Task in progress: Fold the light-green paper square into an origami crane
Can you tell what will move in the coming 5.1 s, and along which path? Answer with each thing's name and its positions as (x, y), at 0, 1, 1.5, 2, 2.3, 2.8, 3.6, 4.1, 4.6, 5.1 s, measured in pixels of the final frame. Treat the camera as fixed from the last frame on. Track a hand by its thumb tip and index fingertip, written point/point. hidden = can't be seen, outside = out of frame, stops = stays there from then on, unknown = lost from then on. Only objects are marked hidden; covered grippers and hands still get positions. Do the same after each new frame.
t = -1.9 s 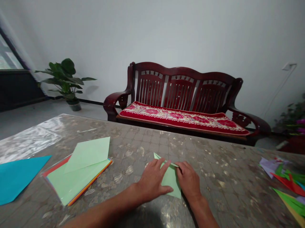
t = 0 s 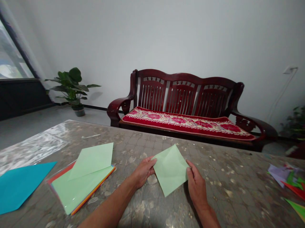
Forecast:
left hand: (159, 159)/(161, 159) (158, 160)/(160, 158) (159, 163)/(161, 161) (148, 176)/(158, 172) (154, 173)/(156, 174) (154, 172)/(155, 174) (151, 172)/(153, 171) (153, 171)/(153, 173) (146, 171)/(153, 169) (155, 180)/(154, 177)
right hand: (189, 169)/(186, 162) (190, 169)/(189, 160) (177, 188)/(166, 177) (175, 181)/(172, 184) (175, 177)/(176, 184) (177, 178)/(178, 178) (179, 179)/(179, 180) (179, 180)/(179, 182) (179, 184)/(178, 187) (178, 184)/(177, 187)

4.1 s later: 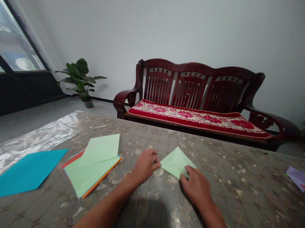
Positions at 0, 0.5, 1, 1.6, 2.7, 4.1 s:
light-green origami paper square: (177, 163) (176, 167) (175, 167) (175, 170) (183, 185) (183, 185)
left hand: (158, 163)/(159, 166) (152, 163)/(158, 162) (160, 172)/(160, 169) (165, 173)/(161, 164) (166, 171)/(166, 167) (166, 165)/(166, 163)
right hand: (185, 174)/(185, 176) (185, 178)/(184, 181) (184, 179)/(183, 181) (186, 177)/(186, 164) (183, 171)/(183, 169) (183, 180)/(189, 157)

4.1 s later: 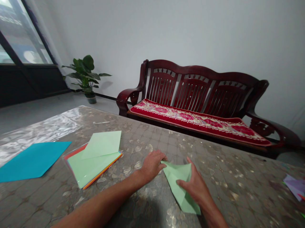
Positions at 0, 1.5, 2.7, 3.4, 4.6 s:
light-green origami paper square: (180, 184) (178, 186) (176, 188) (175, 187) (176, 185)
left hand: (165, 164)/(165, 162) (171, 189)/(170, 170) (170, 188)/(168, 167) (171, 186)/(168, 163) (177, 195)/(174, 166)
right hand: (180, 180)/(187, 158) (184, 172)/(179, 168) (186, 187)/(173, 173) (186, 190)/(172, 173) (183, 202)/(178, 182)

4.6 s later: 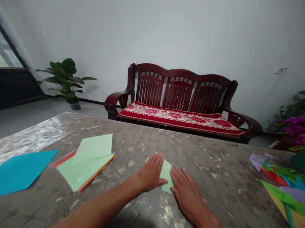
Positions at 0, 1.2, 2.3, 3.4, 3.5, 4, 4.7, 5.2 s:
light-green origami paper square: (167, 175) (168, 167) (168, 155) (168, 156) stops
left hand: (168, 183)/(164, 160) (166, 180)/(159, 152) (156, 149)/(158, 148) (157, 150)/(158, 149) (156, 149)/(158, 149) (157, 150)/(158, 149) (156, 149)/(155, 150) (157, 152)/(158, 148)
right hand: (173, 188)/(168, 172) (179, 160)/(175, 160) (183, 156)/(181, 164) (183, 158)/(183, 155) stops

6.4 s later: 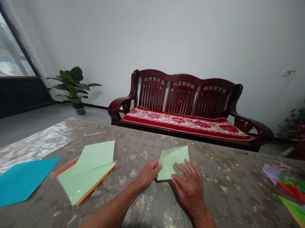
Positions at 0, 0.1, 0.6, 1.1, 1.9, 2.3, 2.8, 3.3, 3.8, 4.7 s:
light-green origami paper square: (173, 163) (173, 163) (178, 164) (175, 163) (176, 167) (173, 166) (171, 166) (172, 167) (173, 178) (174, 180)
left hand: (166, 166)/(168, 166) (166, 167)/(169, 167) (169, 174)/(172, 162) (161, 173)/(167, 166) (163, 174)/(164, 177) (160, 171)/(160, 175) (158, 176)/(160, 177) (160, 176)/(161, 176) (162, 190)/(165, 179) (157, 181)/(162, 175)
right hand: (174, 178)/(172, 178) (174, 179)/(172, 178) (175, 176)/(175, 178) (180, 180)/(175, 181) (179, 179)/(175, 178) (180, 173)/(180, 162) (179, 172)/(179, 162) (181, 170)/(181, 158) (180, 170)/(175, 162) (184, 178)/(176, 173)

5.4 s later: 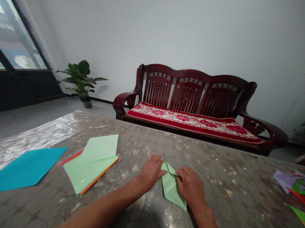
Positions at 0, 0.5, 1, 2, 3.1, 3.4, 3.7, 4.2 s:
light-green origami paper square: (172, 185) (173, 178) (176, 164) (171, 169) (173, 167) (172, 167) (172, 168) (172, 170)
left hand: (164, 170)/(164, 165) (166, 173)/(164, 155) unknown
right hand: (180, 176)/(176, 176) (184, 173)/(177, 168) (190, 165)/(186, 172) (187, 175)/(179, 166) (185, 173)/(187, 179) (186, 175)/(187, 178) (188, 176)/(187, 178) (189, 177)/(187, 178)

